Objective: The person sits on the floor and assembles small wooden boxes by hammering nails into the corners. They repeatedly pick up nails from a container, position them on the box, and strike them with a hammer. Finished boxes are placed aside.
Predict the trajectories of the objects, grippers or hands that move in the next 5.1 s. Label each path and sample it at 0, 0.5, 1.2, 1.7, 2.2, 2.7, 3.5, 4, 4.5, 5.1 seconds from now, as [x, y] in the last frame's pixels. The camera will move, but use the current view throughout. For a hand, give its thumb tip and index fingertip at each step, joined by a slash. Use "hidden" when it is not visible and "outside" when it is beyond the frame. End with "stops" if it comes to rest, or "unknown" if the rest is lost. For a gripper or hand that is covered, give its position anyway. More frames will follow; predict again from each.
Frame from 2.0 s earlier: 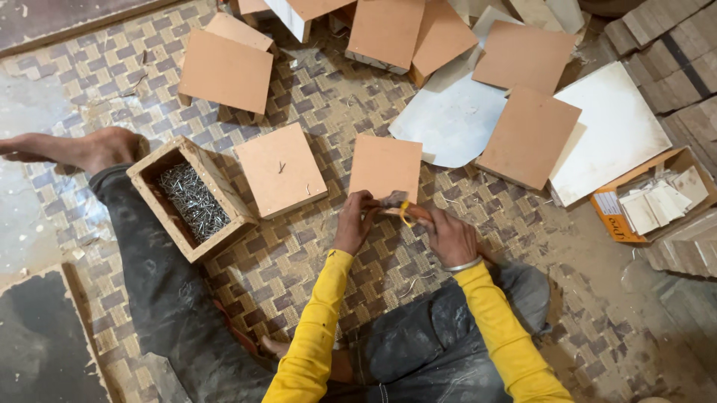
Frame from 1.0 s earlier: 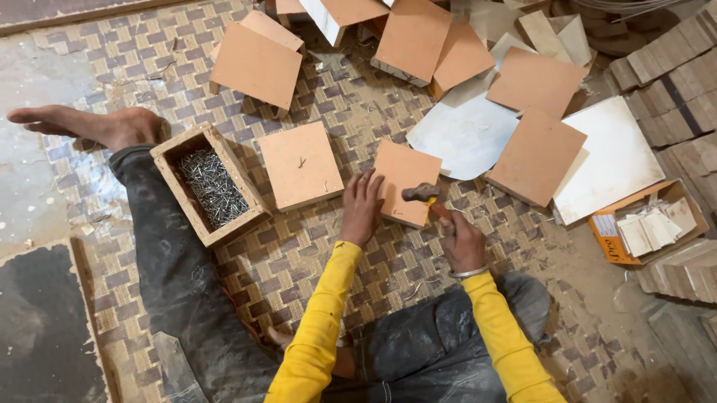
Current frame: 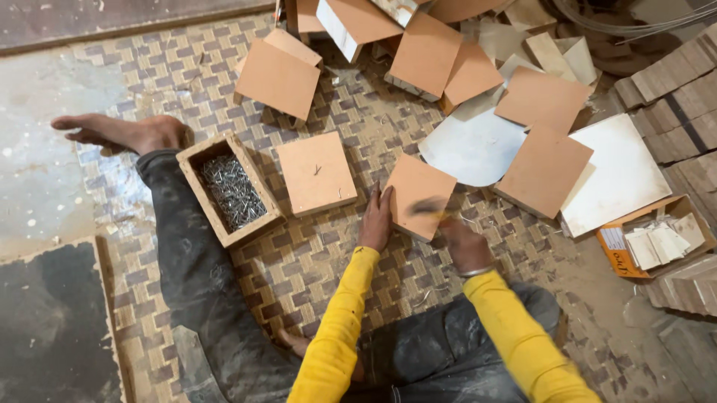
hammer with wooden handle and yellow band: [444, 217] [444, 229] [496, 270] [496, 270] [496, 270] [472, 257] [460, 229] [430, 232] [438, 228] [440, 227]
tan wooden box with marbled side: [418, 195] [416, 196] [414, 201] [407, 208] [397, 200] stops
left hand: [385, 219]/[388, 186] [380, 206]/[367, 183] [399, 217]/[382, 198] [379, 239]/[374, 229] [325, 237]/[320, 231] [383, 221]/[387, 213] [389, 227]/[388, 223] [389, 227]/[390, 224] [392, 230]/[393, 226] [387, 224]/[391, 208]
right hand: [441, 229]/[452, 213] [451, 240]/[457, 230] [423, 222]/[447, 197] [407, 241]/[433, 211] [432, 243]/[450, 216] [481, 255]/[479, 246] [456, 237]/[466, 235] [431, 241]/[443, 238] [434, 240]/[445, 238] [439, 238]/[450, 236]

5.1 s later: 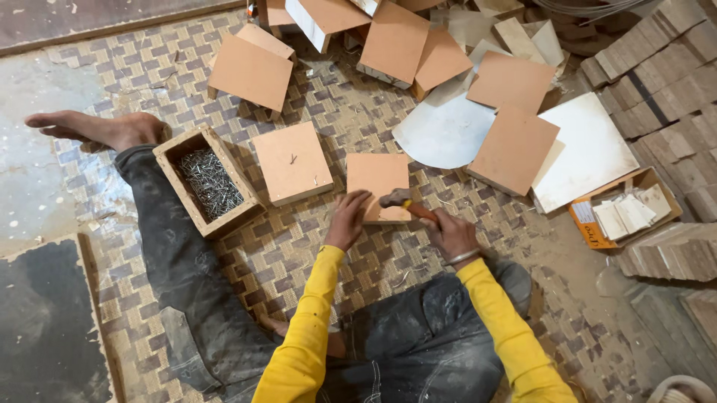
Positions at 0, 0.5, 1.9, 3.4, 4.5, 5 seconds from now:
hammer with wooden handle and yellow band: [418, 209] [405, 218] [450, 235] stops
tan wooden box with marbled side: [378, 186] [381, 184] [375, 191] [375, 191] [436, 170] [507, 107]
left hand: [369, 211]/[373, 196] [360, 211]/[372, 189] [317, 177]/[313, 177] [299, 188]/[296, 187] [326, 215]/[326, 214] [325, 177]/[318, 178]
right hand: [420, 222]/[431, 220] [420, 222]/[428, 216] [383, 210]/[403, 187] [392, 197]/[403, 187] [469, 182]/[464, 180] [360, 123]/[371, 103]

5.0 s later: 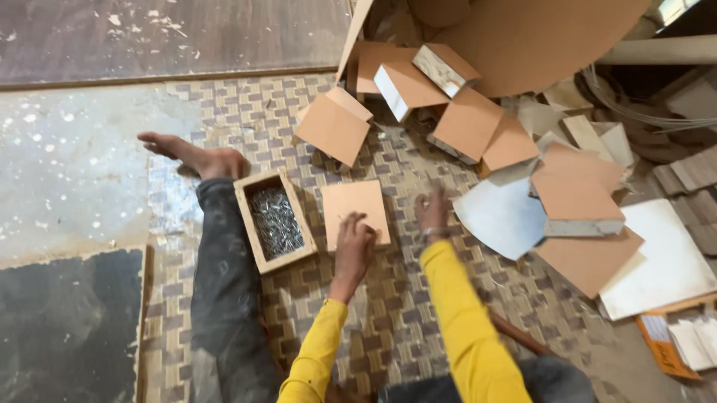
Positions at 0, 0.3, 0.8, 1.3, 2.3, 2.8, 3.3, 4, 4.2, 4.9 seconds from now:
hammer with wooden handle and yellow band: [506, 328] [506, 328] [506, 328] [506, 328] [505, 285] [469, 284] [457, 290] [455, 288] [463, 293] [463, 290]
tan wooden box with marbled side: [467, 124] [472, 122] [430, 220] [456, 250] [421, 249] stops
left hand: [374, 234]/[367, 233] [379, 250]/[376, 246] [376, 252]/[373, 248] [369, 241]/[365, 238] [408, 280]/[408, 276] [407, 279]/[407, 274] [405, 282]/[408, 275] [403, 276]/[410, 262] [394, 273]/[401, 257] [389, 273]/[401, 253]
right hand: [417, 187]/[431, 171] [449, 139]/[500, 124] [433, 231]/[437, 225] [471, 252]/[474, 253] [501, 299]/[510, 297] [462, 298]/[473, 298] [447, 305]/[458, 300] [451, 303]/[464, 299] [452, 301]/[461, 299] [455, 293]/[459, 280]

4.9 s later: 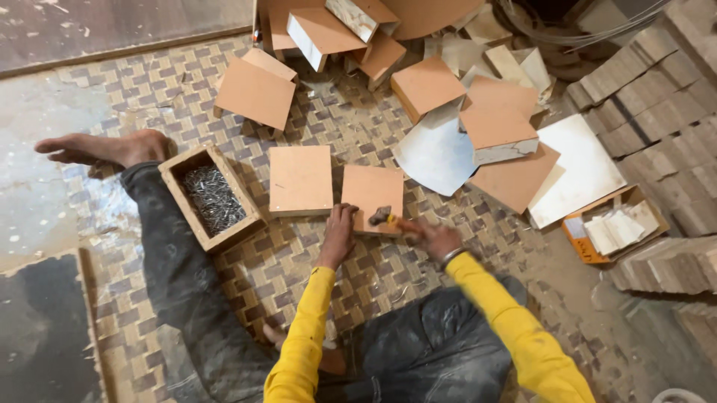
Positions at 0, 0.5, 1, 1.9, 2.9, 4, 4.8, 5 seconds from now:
hammer with wooden handle and yellow band: [406, 225] [418, 225] [429, 254] [415, 245] [415, 245] [412, 252] [420, 217] [417, 222]
tan wooden box with marbled side: [372, 198] [373, 200] [375, 199] [409, 208] [377, 200] [373, 197] stops
left hand: [348, 229]/[356, 208] [348, 230]/[356, 211] [302, 203]/[302, 183] [370, 219]/[366, 217] [350, 225]/[348, 219] [367, 224]/[368, 219] stops
right hand: [411, 235]/[414, 222] [407, 236]/[415, 227] [440, 260]/[444, 246] [414, 200]/[441, 204] [402, 229]/[417, 208] [421, 253]/[418, 238] [418, 237]/[433, 237] [419, 242]/[433, 240]

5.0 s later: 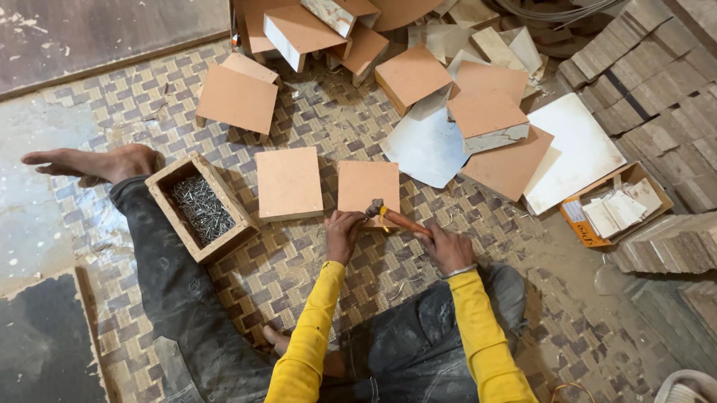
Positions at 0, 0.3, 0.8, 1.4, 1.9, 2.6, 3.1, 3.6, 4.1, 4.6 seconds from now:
hammer with wooden handle and yellow band: [402, 221] [402, 223] [405, 225] [410, 217] [398, 225] [395, 226] [400, 221] [369, 289] stops
tan wooden box with marbled side: [369, 191] [369, 192] [370, 191] [373, 191] [374, 190] [376, 185] [375, 183] [373, 187] [418, 192] [514, 202]
left hand: [363, 221]/[365, 217] [365, 221]/[366, 217] [367, 223]/[368, 218] [371, 225]/[371, 218] [356, 221]/[354, 199] [359, 212]/[359, 189] [360, 212]/[359, 188] [233, 204]/[229, 202] [234, 205]/[231, 203] [242, 217]/[239, 216]
right hand: [417, 236]/[432, 232] [418, 239]/[431, 235] [421, 241]/[431, 241] [426, 234]/[435, 229] [420, 239]/[435, 235] [421, 233]/[432, 233] [416, 233]/[427, 232] [386, 262]/[387, 241] [442, 203]/[439, 197] [346, 126]/[348, 119]

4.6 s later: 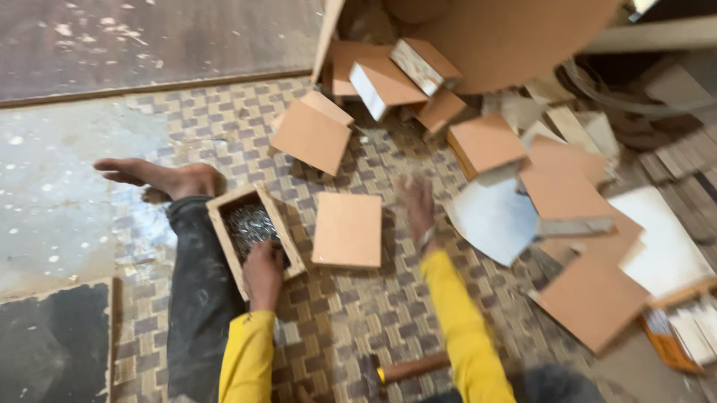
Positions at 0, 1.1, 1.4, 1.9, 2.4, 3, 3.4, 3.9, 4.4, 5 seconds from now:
hammer with wooden handle and yellow band: [412, 366] [412, 366] [412, 366] [399, 362] [404, 349] [441, 307] [442, 301] [442, 303] [448, 302] [446, 296]
tan wooden box with white side: [387, 84] [414, 274] [415, 265] [415, 254] [412, 252] [415, 250] stops
left hand: [279, 251]/[276, 249] [415, 271]/[409, 265] [414, 266]/[413, 256] [394, 272]/[394, 268] [389, 270]/[388, 267] [396, 271]/[395, 265] [400, 278]/[401, 265] [402, 274]/[403, 264] [400, 274]/[400, 266] [385, 266]/[388, 252]
right hand: [408, 180]/[407, 171] [434, 284]/[438, 282] [418, 286]/[427, 281] [412, 356]/[415, 328] [421, 344]/[427, 337] [451, 316]/[460, 315] stops

